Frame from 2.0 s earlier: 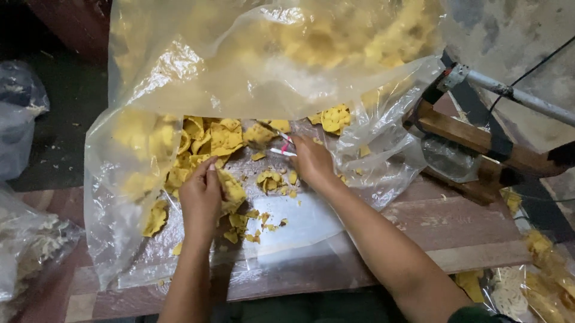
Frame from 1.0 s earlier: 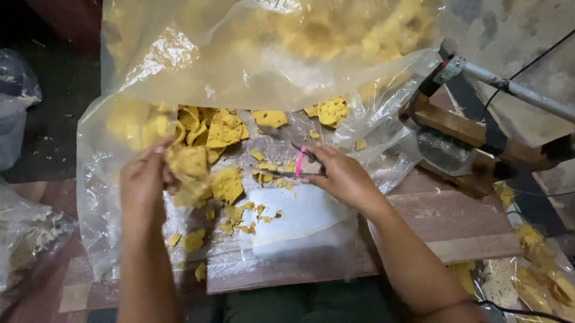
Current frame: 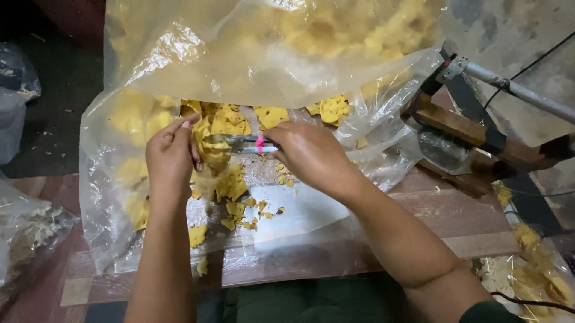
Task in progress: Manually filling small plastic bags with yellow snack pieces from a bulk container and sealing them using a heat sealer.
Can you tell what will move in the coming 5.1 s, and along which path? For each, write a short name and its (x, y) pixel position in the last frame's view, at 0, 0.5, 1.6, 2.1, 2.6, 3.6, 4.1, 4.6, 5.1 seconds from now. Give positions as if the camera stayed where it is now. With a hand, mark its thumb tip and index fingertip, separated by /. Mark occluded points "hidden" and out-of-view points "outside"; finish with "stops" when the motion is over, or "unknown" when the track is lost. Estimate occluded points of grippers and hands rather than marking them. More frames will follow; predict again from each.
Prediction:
metal tongs with pink band: (254, 144) (226, 229) (347, 148) (394, 198) (420, 205) stops
small clear snack bag: (211, 161) (177, 167) (276, 157) (368, 143) (449, 179) (473, 177) (488, 176) (491, 169) (497, 174)
left hand: (184, 126)/(194, 117) (138, 139)/(150, 130) (257, 123)/(268, 114) (346, 111)/(356, 102) (453, 141)/(448, 89) (491, 151)/(495, 144) (495, 129)/(510, 123) (489, 126)/(503, 121) (476, 154)/(485, 150)
right hand: (278, 155)/(267, 141) (245, 238)/(235, 220) (359, 168)/(355, 141) (399, 218)/(407, 190) (469, 162)/(474, 162) (522, 157)/(533, 135) (527, 154)/(530, 152) (540, 156)/(556, 159) (544, 154)/(553, 161)

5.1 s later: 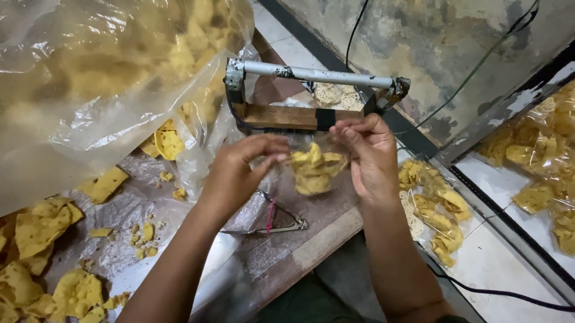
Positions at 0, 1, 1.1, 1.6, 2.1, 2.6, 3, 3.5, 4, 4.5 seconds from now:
small clear snack bag: (314, 168) (298, 161) (301, 160) (301, 131) (315, 149) (355, 183) (439, 176) (423, 183) hidden hidden
left hand: (283, 159)/(287, 153) (279, 138)/(287, 122) (288, 138)/(289, 139) (272, 81)/(275, 84) (299, 120)/(299, 118) (336, 161)/(338, 162) (414, 188)/(379, 154) (413, 235)/(409, 211) (206, 285)/(209, 282) outside/(208, 321)
right hand: (346, 129)/(355, 132) (330, 141)/(331, 122) (340, 139)/(338, 133) (345, 90)/(345, 94) (361, 109)/(374, 103) (402, 158)/(393, 169) (465, 180)/(483, 170) (436, 183)/(453, 177) (243, 313)/(227, 300) (239, 300)/(232, 303)

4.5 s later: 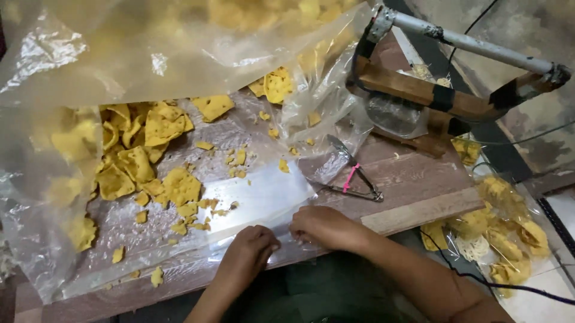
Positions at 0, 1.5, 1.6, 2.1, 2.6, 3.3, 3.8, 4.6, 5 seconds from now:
metal tongs with pink band: (350, 178) (348, 188) (333, 192) (225, 173) (232, 159) (199, 132) (246, 172) (242, 119) (240, 126)
small clear snack bag: (281, 235) (130, 250) (88, 245) (147, 211) (187, 184) (139, 182) (161, 168) (154, 161) (155, 162)
yellow snack piece: (181, 187) (181, 187) (181, 187) (182, 173) (194, 161) hidden hidden hidden hidden
yellow snack piece: (213, 108) (213, 108) (213, 108) (213, 108) (213, 108) (213, 108) (213, 108) (213, 108) (201, 114)
left hand: (277, 247)/(278, 244) (78, 241)/(87, 229) (32, 255)/(44, 242) (130, 198)/(131, 191) (179, 175)/(182, 157) (108, 176)/(114, 158) (205, 182)/(203, 156) (132, 150)/(140, 133) (130, 153)/(140, 137)
right hand: (305, 239)/(299, 239) (349, 209)/(352, 165) (343, 215)/(335, 169) (235, 191)/(233, 180) (248, 169)/(247, 160) (219, 146)/(208, 131) (260, 175)/(253, 173) (260, 120)/(254, 110) (255, 138)/(247, 123)

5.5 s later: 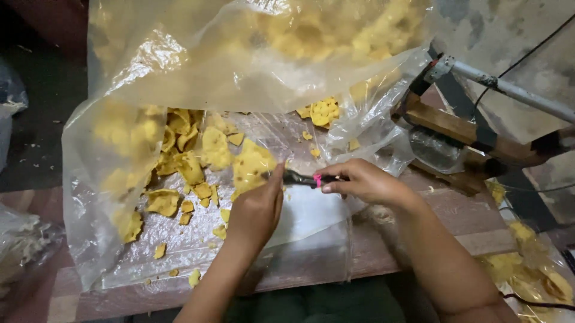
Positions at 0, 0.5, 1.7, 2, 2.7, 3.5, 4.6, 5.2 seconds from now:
metal tongs with pink band: (311, 180) (298, 149) (297, 146) (308, 157) (382, 188) hidden hidden (382, 211)
small clear snack bag: (252, 170) (179, 173) (184, 190) (243, 173) (272, 161) (342, 208) (337, 211) (336, 195)
yellow snack piece: hidden hidden (228, 154) (269, 166) hidden hidden hidden hidden
left hand: (279, 189)/(284, 165) (136, 170)/(145, 151) (155, 187)/(163, 164) (249, 161)/(256, 143) (242, 139)/(252, 125) (314, 145)/(308, 128) (344, 184)/(326, 161) (334, 175)/(324, 154)
right hand: (322, 192)/(313, 177) (306, 170)/(303, 140) (313, 162)/(302, 142) (337, 168)/(323, 155) (400, 214)/(394, 177) (355, 162)/(353, 158) (338, 161)/(335, 161) (366, 153)/(358, 149)

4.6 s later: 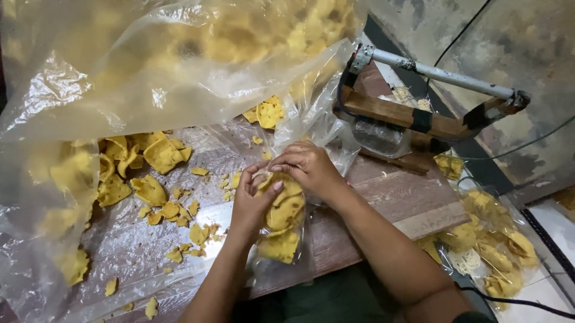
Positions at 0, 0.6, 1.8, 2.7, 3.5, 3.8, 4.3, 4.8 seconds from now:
small clear snack bag: (281, 215) (275, 201) (308, 187) (382, 150) (393, 148) (397, 158) (403, 136) (403, 125)
left hand: (283, 188)/(267, 166) (268, 181)/(260, 160) (289, 150)/(296, 161) (360, 120)/(373, 111) (381, 111)/(388, 105) (380, 120)/(388, 111) (383, 106)/(382, 111) (396, 69)/(390, 73)
right hand: (274, 165)/(273, 165) (296, 155)/(292, 151) (316, 148)/(314, 152) (420, 128)/(411, 122) (440, 129)/(442, 125) (446, 129)/(446, 118) (447, 125)/(445, 124) (462, 92)/(459, 96)

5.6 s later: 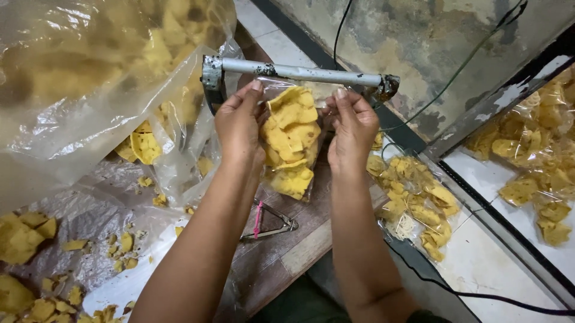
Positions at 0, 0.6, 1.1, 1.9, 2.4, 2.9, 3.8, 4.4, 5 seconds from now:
small clear snack bag: (290, 141) (295, 174) (298, 195) (379, 206) (414, 187) hidden hidden hidden hidden
small clear plastic bag: hidden hidden hidden hidden hidden hidden outside (126, 320) (160, 310)
left hand: (259, 83)/(258, 84) (259, 148)/(256, 144) (243, 170)/(243, 165) (362, 216)/(338, 175) (391, 253)/(381, 226) (285, 247)/(278, 220) outside outside (166, 320)/(164, 286)
right hand: (339, 92)/(338, 95) (370, 137)/(358, 144) (322, 190)/(338, 174) (394, 222)/(414, 195) (416, 188)/(442, 192) (314, 235)/(305, 245) (209, 317)/(211, 316) (175, 271)/(182, 270) (156, 279)/(148, 267)

